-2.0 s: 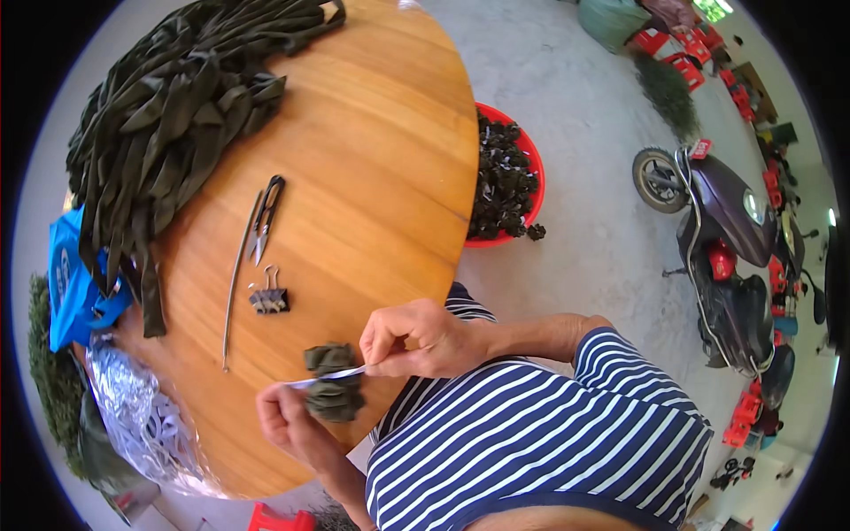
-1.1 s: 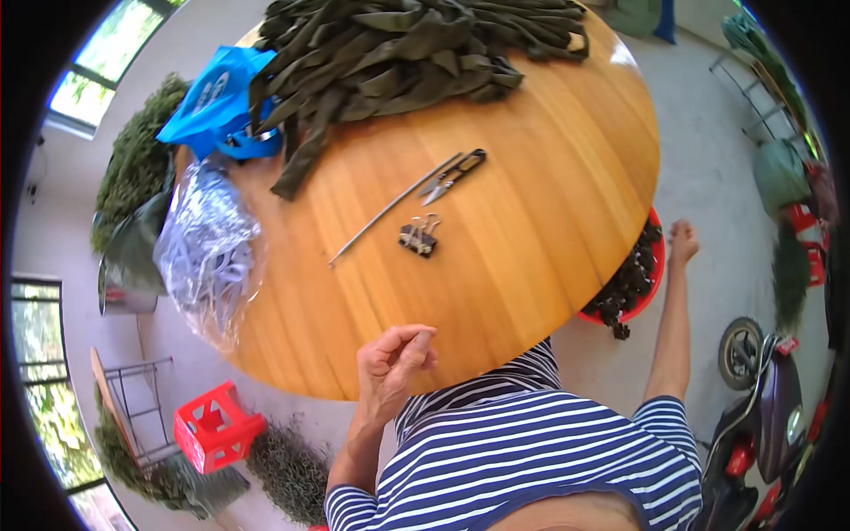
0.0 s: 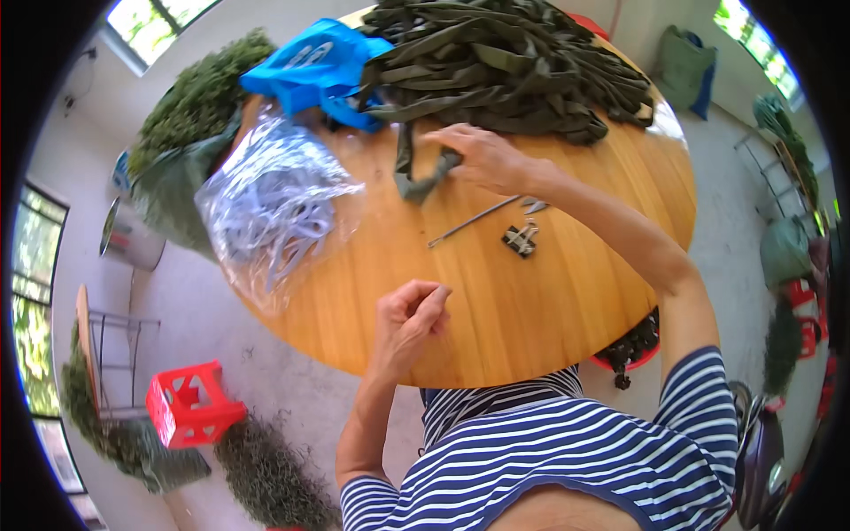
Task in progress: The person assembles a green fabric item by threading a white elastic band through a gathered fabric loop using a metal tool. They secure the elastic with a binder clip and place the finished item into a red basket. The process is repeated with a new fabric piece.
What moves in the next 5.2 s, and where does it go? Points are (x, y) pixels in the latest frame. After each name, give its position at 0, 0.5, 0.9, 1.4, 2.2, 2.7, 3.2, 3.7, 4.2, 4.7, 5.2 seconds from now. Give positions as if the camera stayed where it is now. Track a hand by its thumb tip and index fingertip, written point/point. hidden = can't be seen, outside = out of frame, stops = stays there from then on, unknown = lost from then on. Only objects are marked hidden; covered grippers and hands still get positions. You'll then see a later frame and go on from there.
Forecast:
white elastic band: hidden (303, 236) (333, 272) (390, 270) (385, 242) (390, 233) (386, 232) (387, 239) (390, 238) (408, 260) (409, 264)
black binder clip: (519, 240) (519, 240) (519, 240) (519, 240) (510, 240) (501, 253) (520, 241) (512, 246) (526, 236) (629, 186) (614, 183)
thin metal threading rod: (475, 219) (475, 219) (475, 219) (475, 219) (475, 219) (475, 219) (475, 219) (475, 219) (475, 219) (475, 219) (460, 196)
left hand: (439, 291)/(445, 294) (299, 277)/(303, 276) (373, 286)/(379, 271) (433, 319)/(424, 295) (489, 267)/(489, 276) (498, 237)/(506, 242) (487, 239)/(494, 246) (503, 258)/(502, 271) (498, 263)/(496, 270) (480, 268)/(475, 265) (466, 213)/(473, 220)
right hand: (449, 166)/(433, 145) (324, 235)/(322, 227) (430, 334)/(438, 321) (507, 327)/(507, 321) (515, 252)/(533, 252) (509, 216)/(518, 227) (520, 183)/(530, 227) (514, 195)/(528, 230) (525, 196)/(534, 216) (629, 154)/(640, 162) (479, 195)/(479, 186)

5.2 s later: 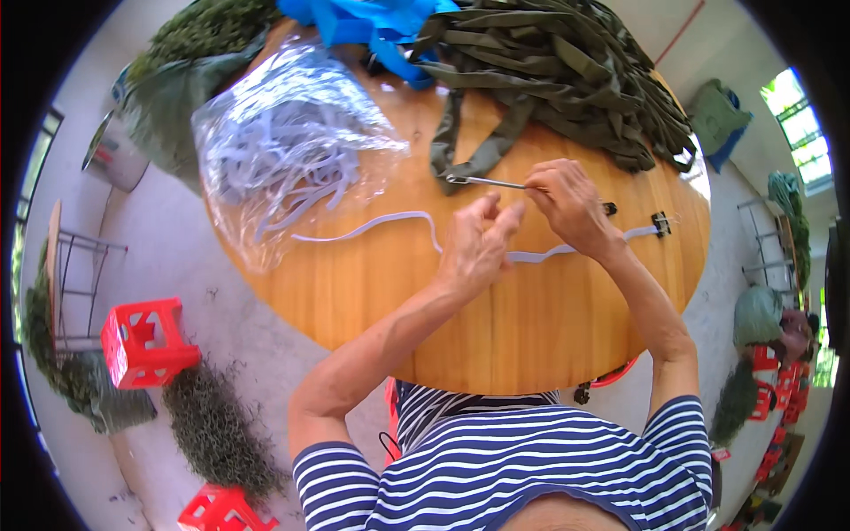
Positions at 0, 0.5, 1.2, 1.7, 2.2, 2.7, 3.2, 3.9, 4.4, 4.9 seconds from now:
white elastic band: (436, 243) (574, 246) (529, 332) (549, 350) (552, 351) (584, 279) (583, 280) (583, 282) (591, 281) (600, 273)
thin metal threading rod: (511, 186) (238, 316) (419, 315) (447, 330) (453, 341) (468, 309) (476, 314) (472, 340) stops
left hand: (516, 207)/(514, 214) (173, 286)/(198, 225) (414, 284)/(438, 277) (458, 294)/(471, 288) (469, 305)/(481, 301) (477, 313)/(480, 301) (485, 316)/(489, 308) (468, 296)/(480, 291) (474, 296)/(476, 308) (472, 314)/(469, 320)
right hand: (530, 190)/(535, 182) (350, 236)/(346, 225) (493, 260)/(474, 259) (511, 283)/(505, 286) (492, 280)/(494, 290) (494, 287)/(502, 295) (496, 286)/(497, 290) (492, 302)/(495, 288) (496, 317)/(504, 316) (511, 311)/(517, 311)

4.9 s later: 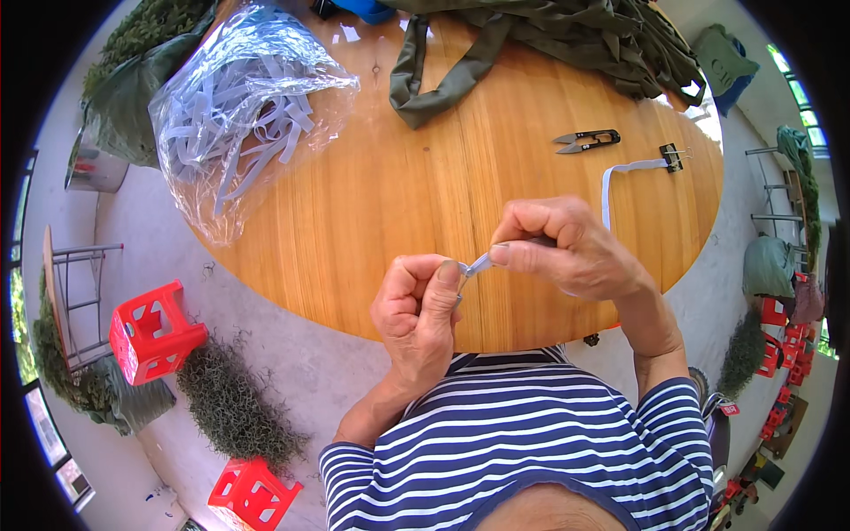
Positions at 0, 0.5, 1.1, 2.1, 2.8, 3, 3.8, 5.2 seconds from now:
white elastic band: (606, 212) (617, 238) (592, 292) (665, 330) (642, 313) stops
thin metal threading rod: (458, 295) (454, 260) (464, 256) (428, 266) (446, 269) stops
olive green fabric loop: hidden hidden outside (477, 20) (411, 171) (412, 217) (382, 119) (395, 145)
left hand: (450, 264)/(449, 271) (447, 243)/(450, 254) (462, 261)/(469, 247) (531, 245)/(536, 232) (325, 113)/(359, 101) (316, 145)/(348, 136) (291, 218)/(313, 202) (372, 122)/(397, 117)
right hand: (497, 259)/(506, 257) (478, 248)/(486, 256) (496, 169)/(487, 157) (518, 50)/(518, 37) (474, 198)/(462, 171) (513, 79)/(516, 61) (565, 43)/(578, 24) (452, 272)/(450, 258)

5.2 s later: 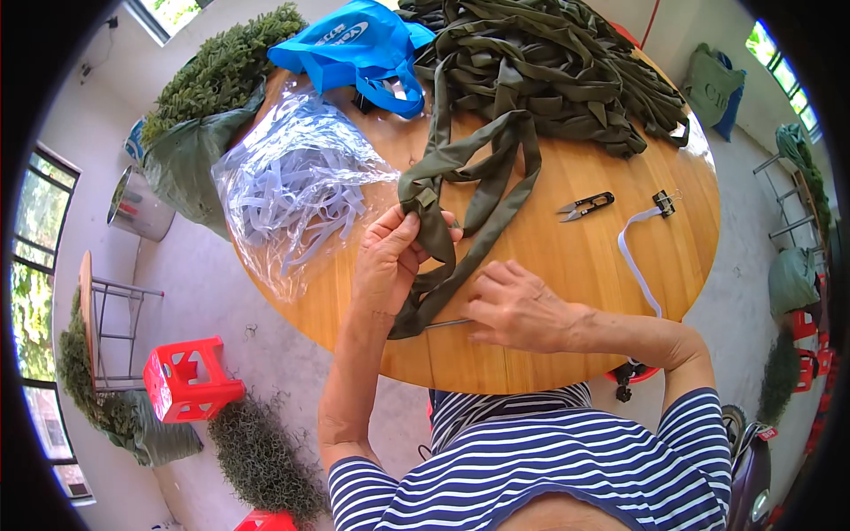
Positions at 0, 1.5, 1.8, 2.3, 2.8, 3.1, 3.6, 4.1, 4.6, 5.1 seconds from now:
white elastic band: (643, 281) (617, 322) (617, 321) (619, 326) (619, 321) (615, 271) (623, 287) (628, 284) (595, 343) (625, 291)
thin metal threading rod: (454, 323) (490, 188) (481, 189) (489, 208) (483, 212) (478, 265) (512, 272) (523, 274) (542, 292) (561, 309)
olive green fabric loop: (432, 228) (468, 231) (465, 235) (462, 245) (429, 240) (411, 236) (479, 242) (483, 258) (488, 229) (484, 249)
left hand: (414, 209)/(431, 205) (499, 315)/(499, 305) (480, 267)/(481, 274) (471, 267)/(478, 278) (424, 248)/(431, 258) (415, 246)/(424, 260) (468, 259)/(478, 256) (481, 265)/(489, 266) (302, 147)/(332, 132) (488, 251)/(503, 253)
right hand: (479, 328)/(477, 316) (491, 217)/(514, 228) (481, 219)/(489, 235) (490, 245)/(494, 261) (516, 242)/(491, 242) (533, 297)/(508, 283) (516, 275)/(497, 248) (536, 273)/(515, 235) (583, 270)/(554, 254) (549, 289)/(532, 267)

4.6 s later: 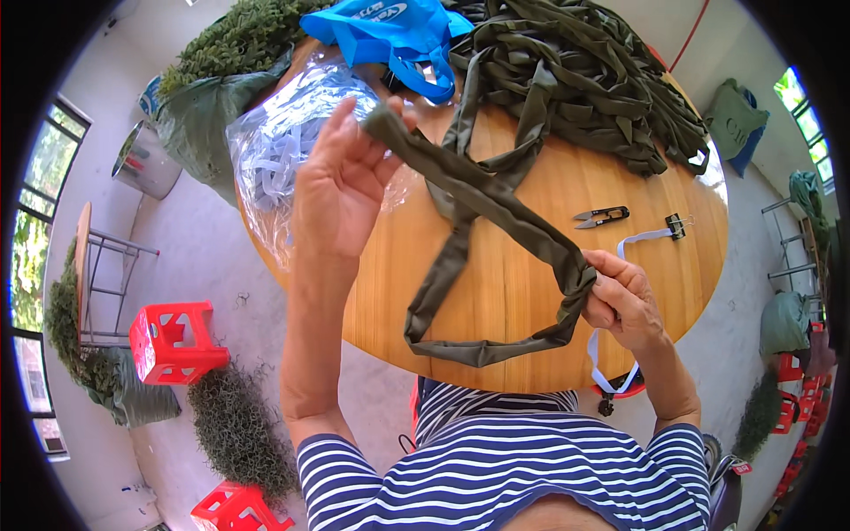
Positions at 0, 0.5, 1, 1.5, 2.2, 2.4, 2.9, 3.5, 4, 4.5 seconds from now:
white elastic band: (595, 352) (633, 306) (636, 299) (647, 303) (651, 301) (623, 335) (635, 299) (625, 303) (581, 301) (618, 271)
thin metal threading rod: (557, 294) (568, 312) (566, 304) hidden hidden hidden hidden (541, 318) hidden hidden
olive green fabric loop: (511, 223) (500, 243) (502, 243) (504, 247) (497, 261) (521, 261) (504, 274) (483, 265) (430, 249) (458, 260)
left hand: (333, 112)/(366, 102) (504, 246)/(518, 250) (513, 257)/(530, 266) (521, 258)/(533, 271) (522, 261)/(537, 272) (420, 214)/(459, 238) (484, 250)/(503, 261) (447, 234)/(469, 240) (360, 227)/(382, 222) (479, 250)/(498, 254)
right hand: (596, 278)/(569, 258) (559, 293)/(545, 268) (542, 296)/(544, 261) (548, 291)/(543, 261) (553, 287)/(544, 259) (582, 279)/(563, 273) (546, 290)/(529, 278) (534, 311)/(527, 313) (596, 290)/(586, 264) (514, 289)/(499, 243)

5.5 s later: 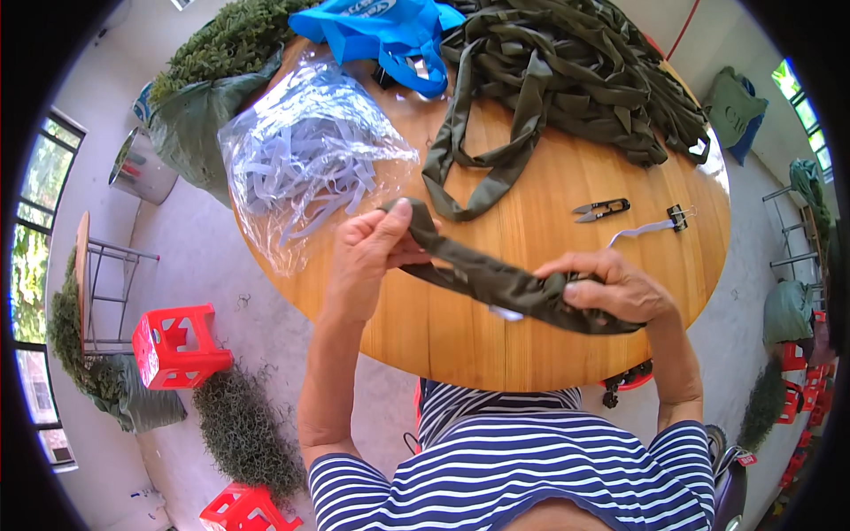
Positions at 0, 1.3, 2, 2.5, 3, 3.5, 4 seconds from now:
white elastic band: (627, 234) (606, 248) (585, 254) (581, 252) (591, 243) (588, 242) (617, 256)
olive green fabric loop: (498, 281) (467, 269) (495, 286) (488, 285) (517, 286) (517, 278) (517, 289)
left hand: (404, 208)/(422, 212) (424, 230)/(433, 224) (415, 246)/(399, 216) (414, 249)/(416, 227) (499, 262)/(503, 245) (432, 259)/(427, 238) (354, 267)/(386, 282)
right hand: (562, 291)/(536, 276) (529, 319)/(509, 260) (575, 308)/(545, 289) (577, 321)/(551, 296) (553, 305)/(539, 264) (565, 294)/(545, 269) (567, 309)/(548, 284)

